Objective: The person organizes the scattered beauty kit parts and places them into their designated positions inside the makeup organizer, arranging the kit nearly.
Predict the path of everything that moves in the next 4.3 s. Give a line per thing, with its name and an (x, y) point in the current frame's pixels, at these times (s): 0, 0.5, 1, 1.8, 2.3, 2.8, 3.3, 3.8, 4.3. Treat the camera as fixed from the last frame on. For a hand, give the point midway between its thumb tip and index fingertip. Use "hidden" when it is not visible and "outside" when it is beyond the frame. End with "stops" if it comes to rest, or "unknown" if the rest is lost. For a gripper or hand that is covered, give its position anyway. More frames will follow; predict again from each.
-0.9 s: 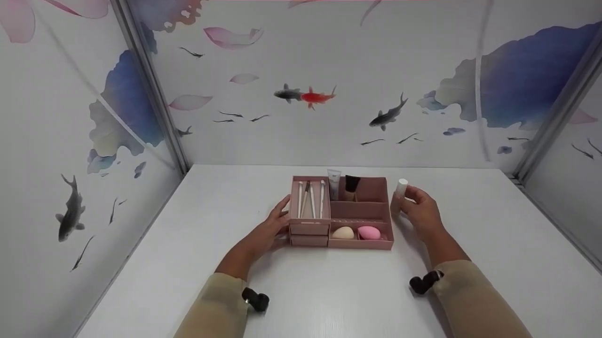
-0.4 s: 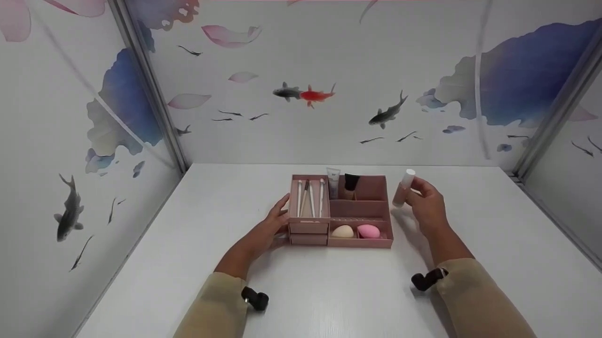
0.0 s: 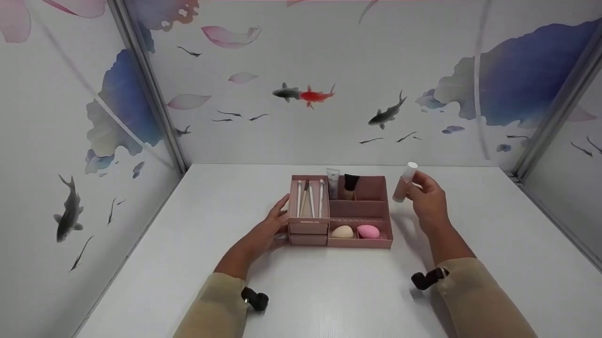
foundation bottle with white cap: (404, 182) (399, 178) (384, 174) (374, 180) (371, 186) stops
right hand: (408, 176) (403, 170) (387, 166) (377, 171) (375, 178) (373, 185) (374, 184) (386, 182) (391, 186)

